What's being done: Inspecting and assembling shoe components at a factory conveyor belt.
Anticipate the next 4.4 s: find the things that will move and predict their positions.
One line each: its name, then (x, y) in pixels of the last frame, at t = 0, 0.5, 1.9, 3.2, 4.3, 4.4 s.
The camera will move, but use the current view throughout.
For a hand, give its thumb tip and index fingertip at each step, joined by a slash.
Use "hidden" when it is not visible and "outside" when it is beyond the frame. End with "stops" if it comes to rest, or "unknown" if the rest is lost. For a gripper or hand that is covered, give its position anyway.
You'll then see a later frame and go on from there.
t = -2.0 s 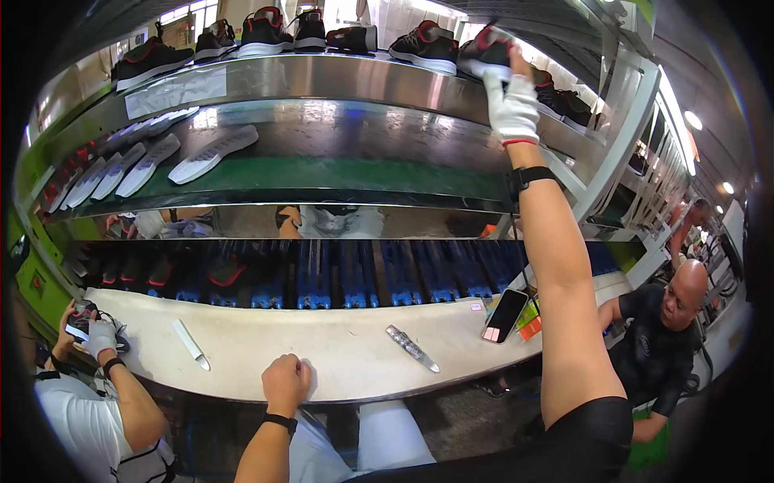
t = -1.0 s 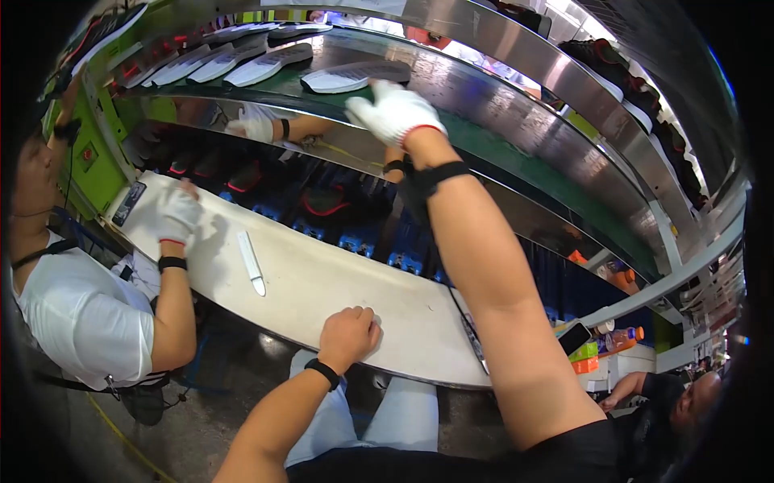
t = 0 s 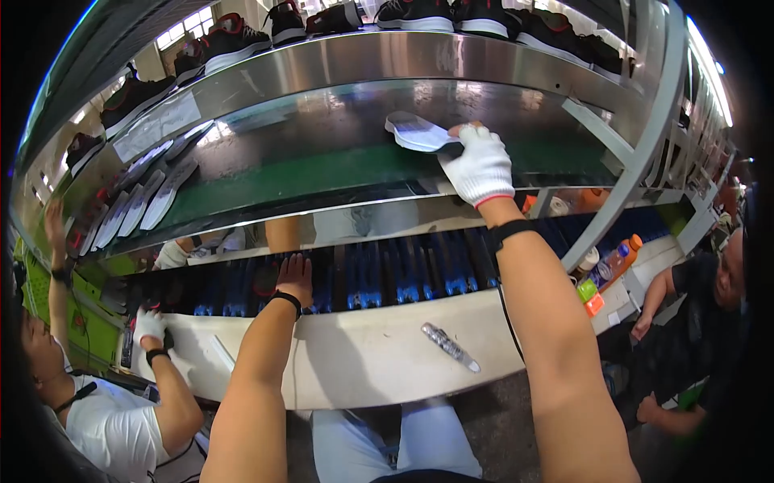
white shoe sole: (421, 133) (420, 132) (402, 442) (341, 439) (420, 431) (421, 432)
black shoe upper with red trim: (269, 280) (338, 310) (365, 429) (346, 413) (337, 442) (336, 441)
left hand: (308, 293)/(308, 257) (339, 324)/(353, 279) (400, 451)/(369, 446) (324, 454)/(305, 411) (424, 433)/(394, 423) (425, 434)/(396, 425)
right hand: (447, 151)/(454, 132) (446, 149)/(453, 135) (407, 448)/(431, 431) (380, 428)/(388, 413) (412, 457)/(424, 404) (413, 456)/(426, 403)

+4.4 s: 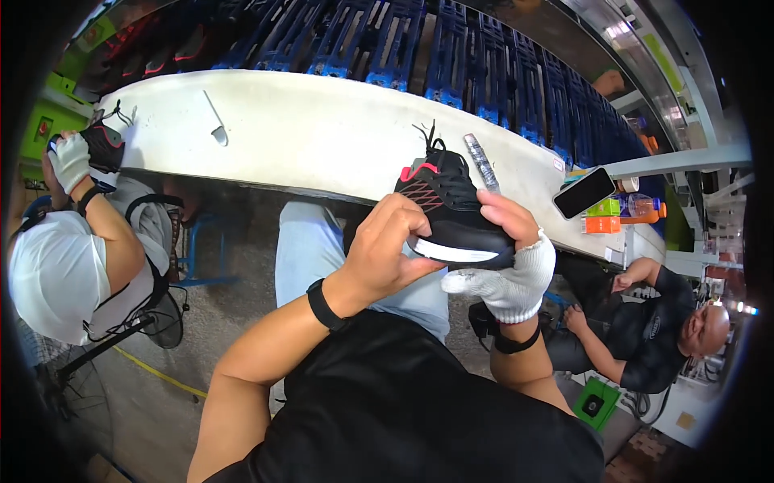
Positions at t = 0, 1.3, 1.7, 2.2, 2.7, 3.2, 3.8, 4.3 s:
white shoe sole: (453, 252) (463, 247) (430, 201) (438, 124) (495, 145) (527, 186) (367, 243) (337, 259)
black shoe upper with red trim: (443, 203) (452, 199) (391, 174) (382, 128) (453, 155) (509, 184) (387, 191) (352, 204)
left hand: (441, 259)/(422, 233) (433, 232)/(414, 202) (375, 208)/(396, 131) (378, 152)/(374, 79) (437, 157)/(453, 101) (463, 194)/(493, 147) (371, 289)/(390, 182) (338, 264)/(343, 204)
right hand: (439, 282)/(486, 212) (494, 255)/(514, 219) (470, 171)/(458, 144) (488, 105)/(475, 76) (522, 121)/(490, 84) (537, 172)/(529, 145) (379, 239)/(411, 223) (352, 260)/(363, 149)

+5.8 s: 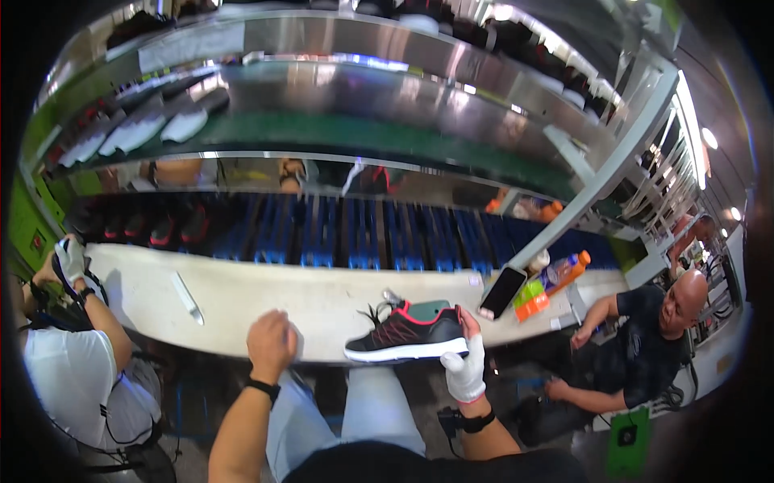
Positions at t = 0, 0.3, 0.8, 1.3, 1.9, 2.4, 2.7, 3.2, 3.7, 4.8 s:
white shoe sole: (405, 351) (422, 304) (529, 54) (510, 52) hidden hidden hidden hidden hidden hidden
black shoe upper with red trim: (409, 328) (430, 279) (536, 36) (516, 36) hidden hidden hidden hidden hidden hidden
white shoe sole: (191, 120) (191, 120) (191, 120) (191, 120) (191, 120) (204, 119) (280, 112) (287, 125) (285, 123) (365, 377)
black shoe upper with red trim: (196, 226) (196, 226) (196, 226) (196, 226) (196, 226) (196, 226) (196, 226) (242, 253) (332, 299) (350, 345)
left hand: (287, 331)/(284, 321) (291, 326)/(288, 318) (289, 330)/(286, 321) (288, 332)/(285, 322) (293, 329)/(288, 325) (285, 332)/(281, 325) (272, 299)/(266, 300) (240, 227)/(236, 193) (324, 327)/(340, 277) (352, 387)/(336, 378)
right hand: (438, 353)/(462, 307) (473, 309)/(503, 274) (533, 60)/(571, 44) (501, 75)/(551, 55) (292, 134)/(303, 117) (194, 152)/(213, 126) (309, 151)/(328, 117) (304, 151)/(328, 134) (316, 158)/(328, 131) (388, 385)/(392, 367)

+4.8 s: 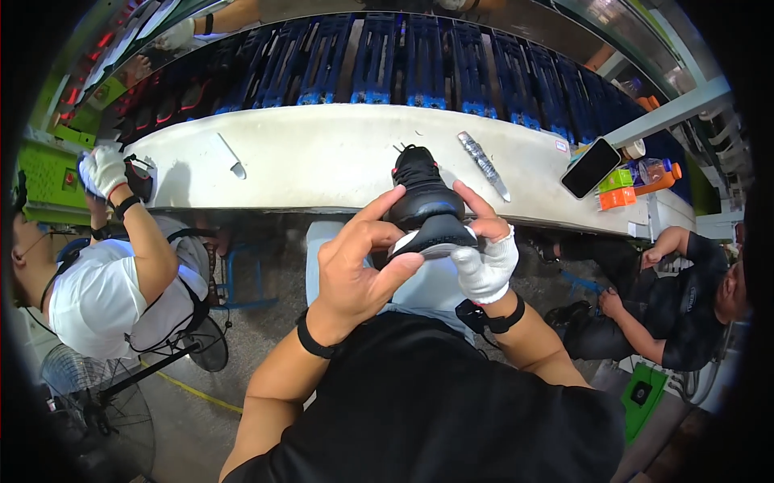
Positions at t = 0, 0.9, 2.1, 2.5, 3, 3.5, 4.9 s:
white shoe sole: (433, 239) (406, 249) (353, 247) (424, 264) (490, 246) (475, 245) (400, 130)
black shoe upper with red trim: (422, 187) (408, 192) (359, 211) (414, 206) (453, 192) (452, 203) (329, 153)
left hand: (416, 250)/(397, 237) (390, 246)/(354, 236) (342, 265)/(313, 204) (394, 266)/(408, 204) (471, 254)/(454, 234) (421, 233)/(420, 201) (349, 165)/(329, 109)
right hand: (460, 253)/(466, 230) (411, 249)/(451, 237) (387, 243)/(400, 224) (430, 261)/(449, 197) (472, 264)/(507, 202) (503, 256)/(522, 212) (407, 91)/(401, 70)

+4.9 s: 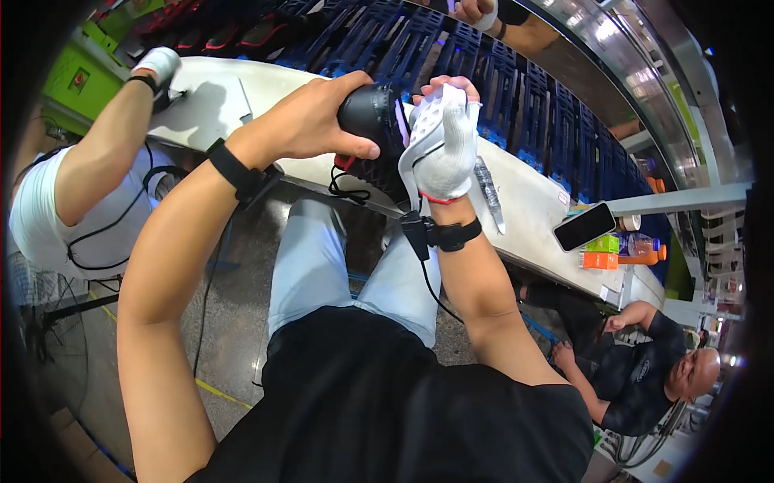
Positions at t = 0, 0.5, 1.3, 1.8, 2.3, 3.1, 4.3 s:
white shoe sole: (423, 135) (478, 156) (423, 250) (348, 228) (350, 226) (389, 227) hidden
black shoe upper with red trim: (373, 133) (432, 164) (427, 210) (367, 187) (364, 186) (388, 192) hidden
left hand: (372, 152)/(369, 92) (441, 162)/(444, 107) (400, 255)/(459, 190) (336, 248)/(347, 172) (331, 239)/(348, 178) (357, 242)/(367, 155) (353, 153)/(347, 131)
right hand: (454, 102)/(454, 81) (520, 121)/(484, 90) (402, 228)/(432, 189) (372, 237)/(383, 212) (369, 230)/(394, 208) (492, 186)/(466, 168) unknown

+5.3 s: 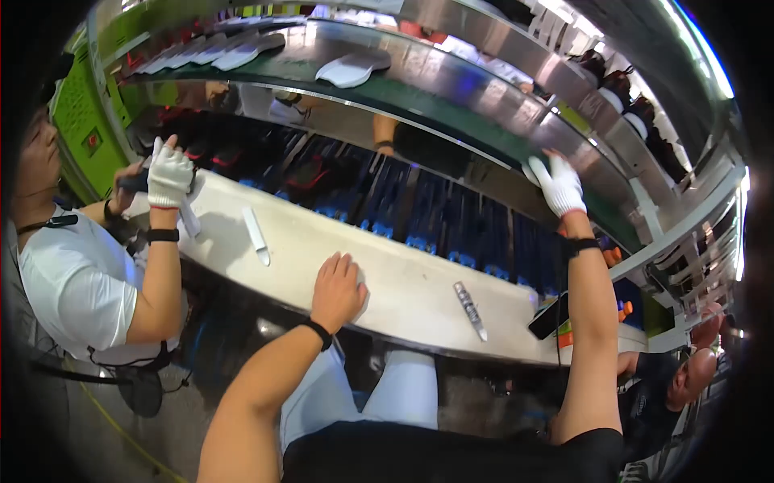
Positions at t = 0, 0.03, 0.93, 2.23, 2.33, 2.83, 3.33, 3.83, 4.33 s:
white shoe sole: (353, 68) (353, 68) (377, 71) (464, 371) (455, 366) (453, 358) (453, 360) (433, 355) (409, 348)
black shoe upper with red trim: (307, 173) (307, 173) hidden (467, 328) (469, 327) (464, 325) (456, 322) (445, 319) (426, 316)
left hand: (360, 282)/(354, 263) (360, 281)/(355, 262) (364, 194)/(371, 178) (423, 349)/(415, 337) (428, 356)/(417, 344) (435, 367)/(415, 350) (435, 370)/(412, 356) (420, 342)/(417, 323) (399, 360)/(400, 318)
right hand: (542, 167)/(558, 154) (523, 161)/(537, 146) (349, 132)/(358, 104) (481, 378)/(480, 359) (458, 380)/(464, 361) (442, 373)/(462, 358) (437, 375)/(461, 365) (404, 367)/(438, 362) (400, 359)/(419, 346)

